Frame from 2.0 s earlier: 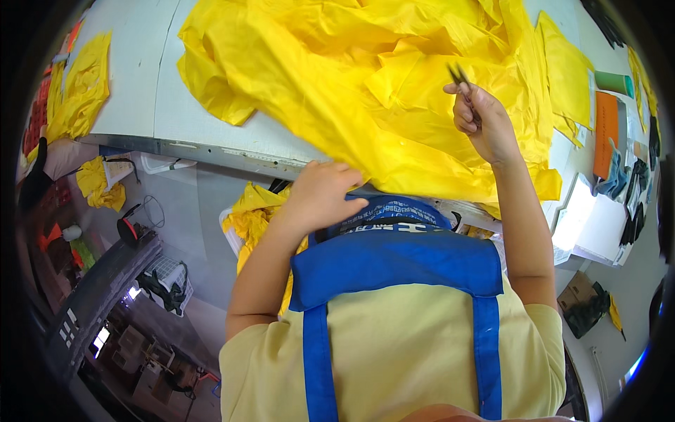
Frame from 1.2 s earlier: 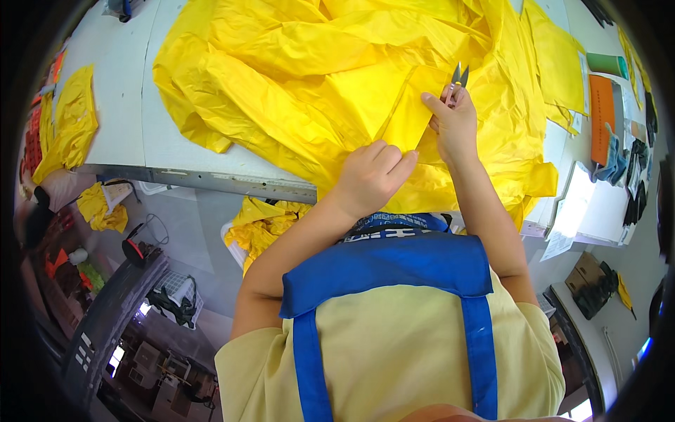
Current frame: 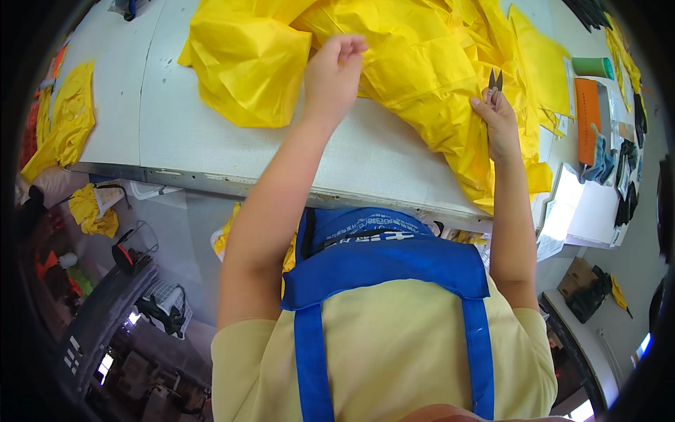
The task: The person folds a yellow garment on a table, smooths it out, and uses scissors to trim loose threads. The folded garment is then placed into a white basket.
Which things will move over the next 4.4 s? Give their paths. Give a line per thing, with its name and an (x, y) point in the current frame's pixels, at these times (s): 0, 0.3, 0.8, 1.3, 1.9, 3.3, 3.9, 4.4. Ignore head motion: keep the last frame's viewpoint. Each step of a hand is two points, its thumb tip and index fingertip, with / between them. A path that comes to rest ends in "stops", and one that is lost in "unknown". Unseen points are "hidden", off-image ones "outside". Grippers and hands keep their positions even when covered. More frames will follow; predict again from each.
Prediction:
yellow raincoat garment: (390, 58) (383, 56) (365, 64) (359, 65) (372, 62) (309, 135) (356, 132) (183, 51)
small thread scissors: (494, 87) (486, 85) (464, 143) (548, 98) (557, 129) stops
left hand: (371, 54)/(365, 40) (385, 93)/(378, 83) (356, 153)/(352, 141) (231, 133)/(198, 140) (249, 125)/(233, 124) (152, 138)/(163, 132) (128, 178)/(132, 167) unknown
right hand: (472, 100)/(484, 103) (472, 98)/(482, 100) (447, 140)/(454, 141) (531, 111)/(529, 113) (434, 81)/(431, 74) (552, 151)/(543, 137) (545, 145)/(544, 122) (647, 200)/(647, 177)

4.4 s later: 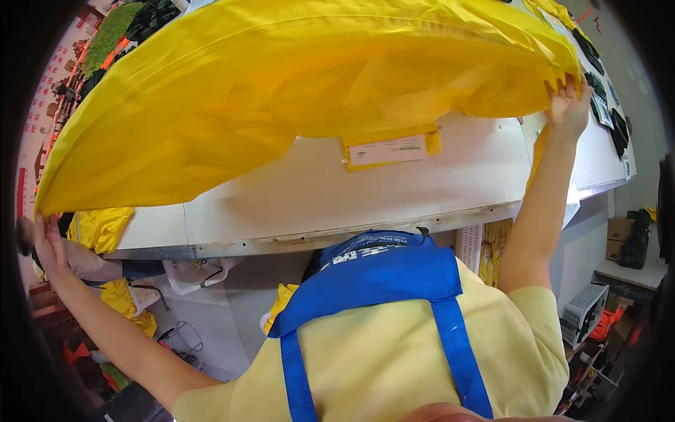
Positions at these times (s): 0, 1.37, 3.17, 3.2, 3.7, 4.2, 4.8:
yellow raincoat garment: (306, 84) (215, 108) (323, 121) (322, 126) (350, 128) (374, 125) (387, 142)

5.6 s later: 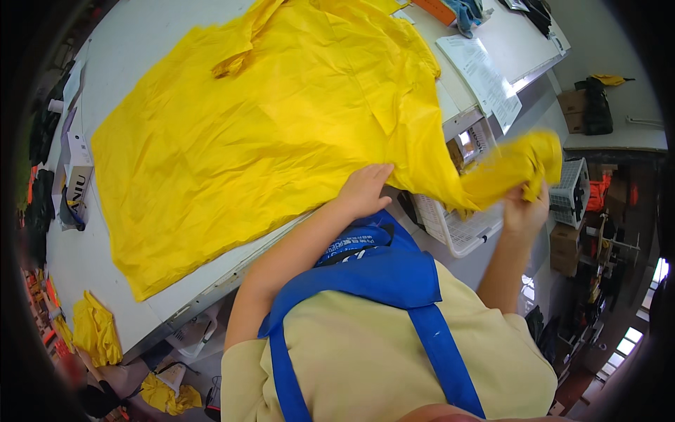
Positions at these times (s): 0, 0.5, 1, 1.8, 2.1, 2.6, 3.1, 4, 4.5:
yellow raincoat garment: (280, 137) (282, 123) (271, 128) (238, 153) (231, 163) (229, 167) (228, 177) (203, 201) (212, 196)
left hand: (387, 198)/(391, 167) (310, 198)/(308, 197) (183, 241)/(179, 226) (200, 249)/(191, 259) (212, 245)/(206, 242) (182, 225)/(185, 229) (212, 266)/(194, 259) (150, 301)/(146, 303) (161, 290)/(163, 294)
right hand: (540, 172)/(533, 159) (425, 83)/(412, 74) (400, 71)/(402, 69) (337, 168)/(326, 136) (334, 153)/(332, 121) (337, 153)/(332, 124) (372, 141)/(362, 119) (373, 120)/(377, 101) (374, 119)/(378, 100)

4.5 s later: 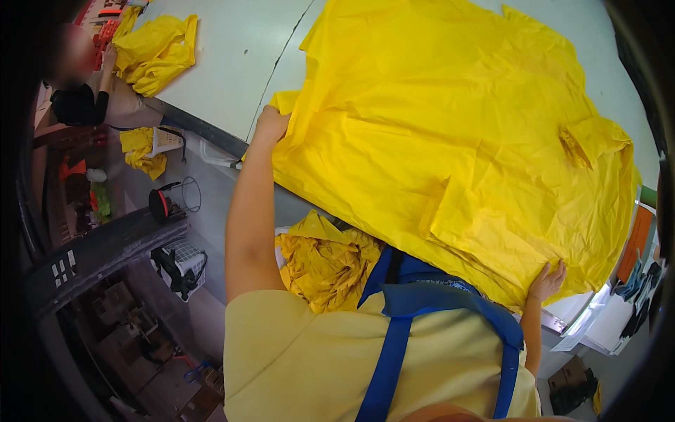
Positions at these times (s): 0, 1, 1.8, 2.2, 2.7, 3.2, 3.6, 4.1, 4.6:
yellow raincoat garment: (454, 148) (452, 142) (485, 175) (491, 183) (516, 198) (501, 167) (544, 184) (537, 177) (528, 175)
left hand: (287, 110)/(280, 113) (291, 77)/(280, 68) (452, 222)/(466, 199) (309, 187)/(295, 186) (269, 147)/(274, 140) (503, 150)/(506, 118) (562, 123)/(558, 109) (465, 55)/(469, 46) (591, 142)/(590, 123)
right hand: (550, 264)/(563, 261) (550, 265)/(563, 262) (540, 259)/(557, 251) (535, 313)/(540, 299) (578, 299)/(582, 293) (588, 191)/(593, 189) (595, 171)/(590, 162) (588, 217)/(593, 208) (607, 237)/(611, 231)

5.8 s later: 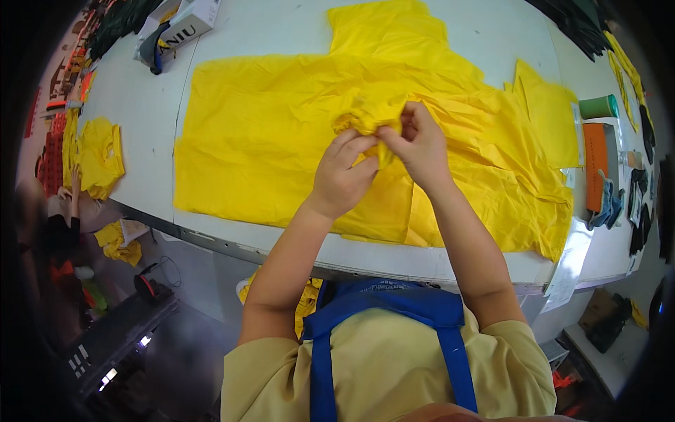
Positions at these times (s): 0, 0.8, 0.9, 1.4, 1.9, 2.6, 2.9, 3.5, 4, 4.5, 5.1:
yellow raincoat garment: (369, 158) (371, 155) (375, 153) (374, 154) (366, 156) (371, 154) (372, 156) (374, 155) (360, 169) (399, 196) (378, 193)
left hand: (371, 163)/(376, 152) (415, 172)/(406, 154) (400, 152)/(395, 136) (291, 92)/(289, 89) (303, 120)/(302, 114) (314, 94)/(308, 94) (308, 81)/(303, 76) (327, 74)/(334, 53) (290, 99)/(294, 94) (338, 223)/(334, 190) (345, 220)/(342, 190)
right hand: (380, 128)/(392, 113) (460, 152)/(465, 138) (441, 159)/(446, 141) (498, 120)/(507, 103) (498, 101)/(500, 99) (500, 103)/(503, 100) (498, 99)/(502, 97) (501, 103)/(503, 94) (543, 176)/(545, 173) (525, 226)/(524, 215) (554, 191)/(552, 181)

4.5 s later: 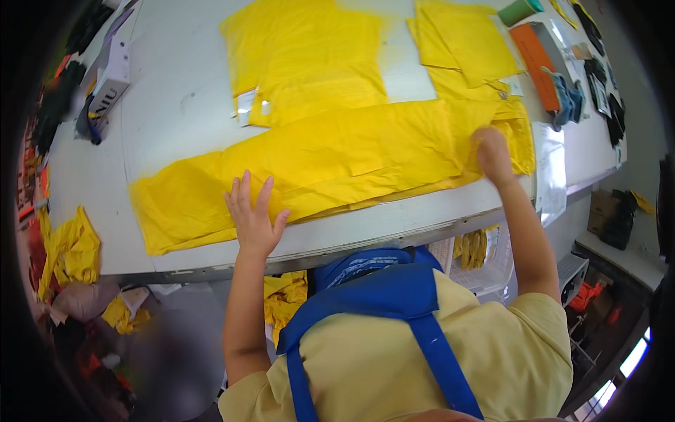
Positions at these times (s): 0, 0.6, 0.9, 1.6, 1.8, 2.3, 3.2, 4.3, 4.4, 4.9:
yellow raincoat garment: (337, 164) (322, 170) (292, 178) (253, 182) (267, 183) (267, 201) (376, 179) (376, 179) (376, 179) (383, 175)
small thread scissors: hidden hidden hidden hidden hidden hidden (509, 101) (493, 101) (498, 108) (484, 174)
left hand: (286, 210)/(268, 180) (299, 207)/(283, 179) (290, 206)/(273, 181) (148, 215)/(135, 215) (162, 223)/(147, 226) (113, 257)/(117, 244) (415, 206)/(438, 177) (341, 222)/(339, 200) (393, 207)/(391, 186) (440, 198)/(429, 192)
right hand: (482, 147)/(476, 137) (502, 105)/(497, 96) (365, 197)/(348, 174) (371, 193)/(363, 171) (368, 191)/(362, 168) (283, 237)/(277, 191) (475, 218)/(459, 209) (483, 100)/(487, 100) (487, 110)/(485, 108) (467, 186)/(458, 169)

